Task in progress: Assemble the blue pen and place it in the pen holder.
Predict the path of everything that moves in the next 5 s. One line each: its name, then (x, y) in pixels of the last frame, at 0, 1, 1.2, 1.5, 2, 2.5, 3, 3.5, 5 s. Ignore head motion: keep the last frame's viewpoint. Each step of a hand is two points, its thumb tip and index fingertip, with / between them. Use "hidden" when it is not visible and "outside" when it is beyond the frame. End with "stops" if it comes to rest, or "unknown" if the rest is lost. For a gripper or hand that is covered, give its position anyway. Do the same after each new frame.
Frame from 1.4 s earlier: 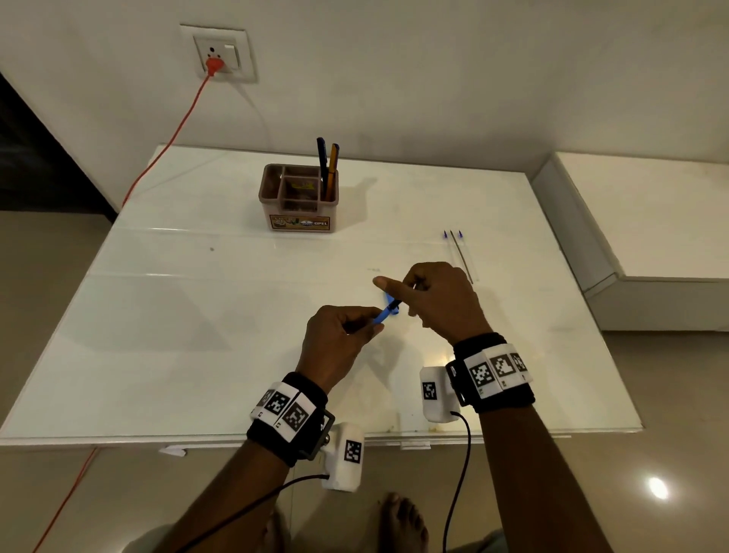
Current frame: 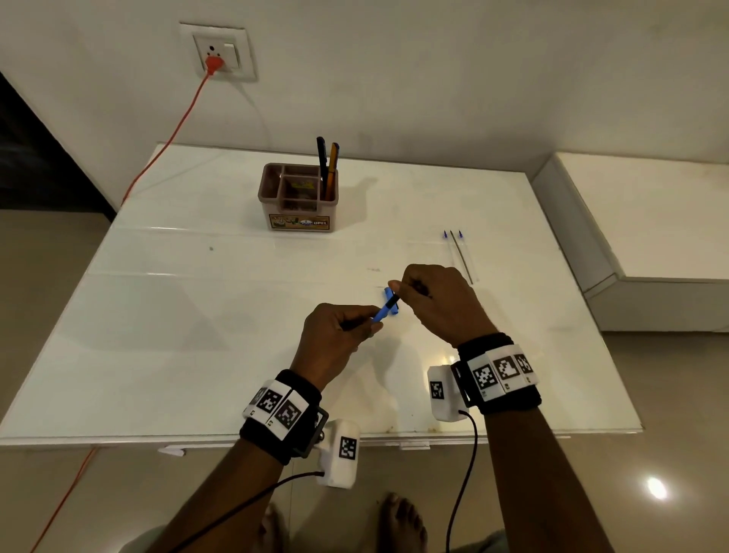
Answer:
blue pen with black grip: (384, 311) (358, 306) (358, 310) (368, 317) (368, 322) (361, 318) (359, 280) (338, 145) (332, 185)
blue pen cap: (391, 300) (390, 299) (391, 279) (396, 260) (381, 281) (372, 293) (373, 249) (348, 112) (335, 166)
left hand: (377, 322)/(378, 309) (360, 311)/(358, 301) (361, 313)/(359, 303) (368, 321)/(368, 312) (371, 319)/(370, 310) (355, 326)/(359, 318) (358, 294)/(355, 290) (338, 159)/(330, 160) (445, 257)/(437, 248)
right hand: (392, 280)/(415, 303) (382, 299)/(401, 283) (393, 278)/(396, 277) (396, 264)/(404, 249) (381, 280)/(389, 269) (372, 292)/(382, 287) (367, 251)/(381, 235) (350, 116)/(352, 100) (458, 254)/(478, 250)

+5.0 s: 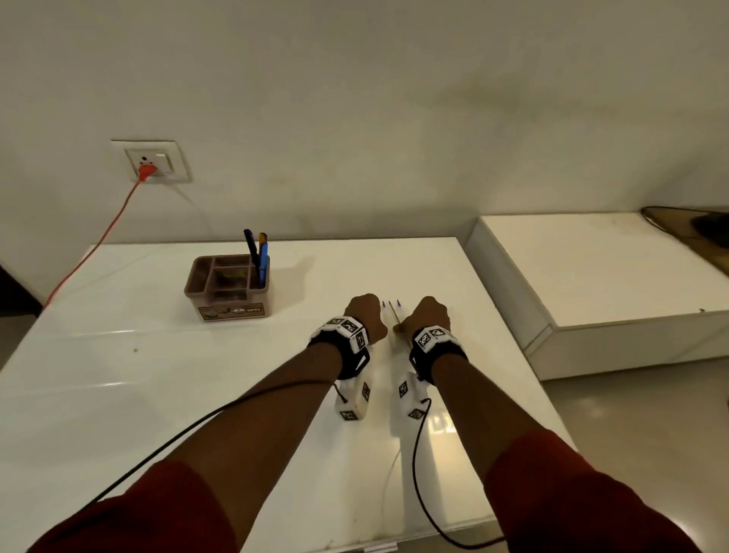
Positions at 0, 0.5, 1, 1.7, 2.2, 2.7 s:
bunch of thin pen refills: (394, 316) (427, 334) (496, 375) (490, 372) stops
left hand: (381, 330)/(374, 321) (424, 346)/(420, 353) (496, 384)/(484, 385) (487, 388)/(472, 371) (316, 370)/(306, 353) (211, 355)/(194, 340)
right hand: (396, 324)/(416, 317) (434, 338)/(430, 341) (504, 385)/(496, 377) (492, 380)/(495, 374) (364, 379)/(374, 371) (308, 337)/(343, 356)

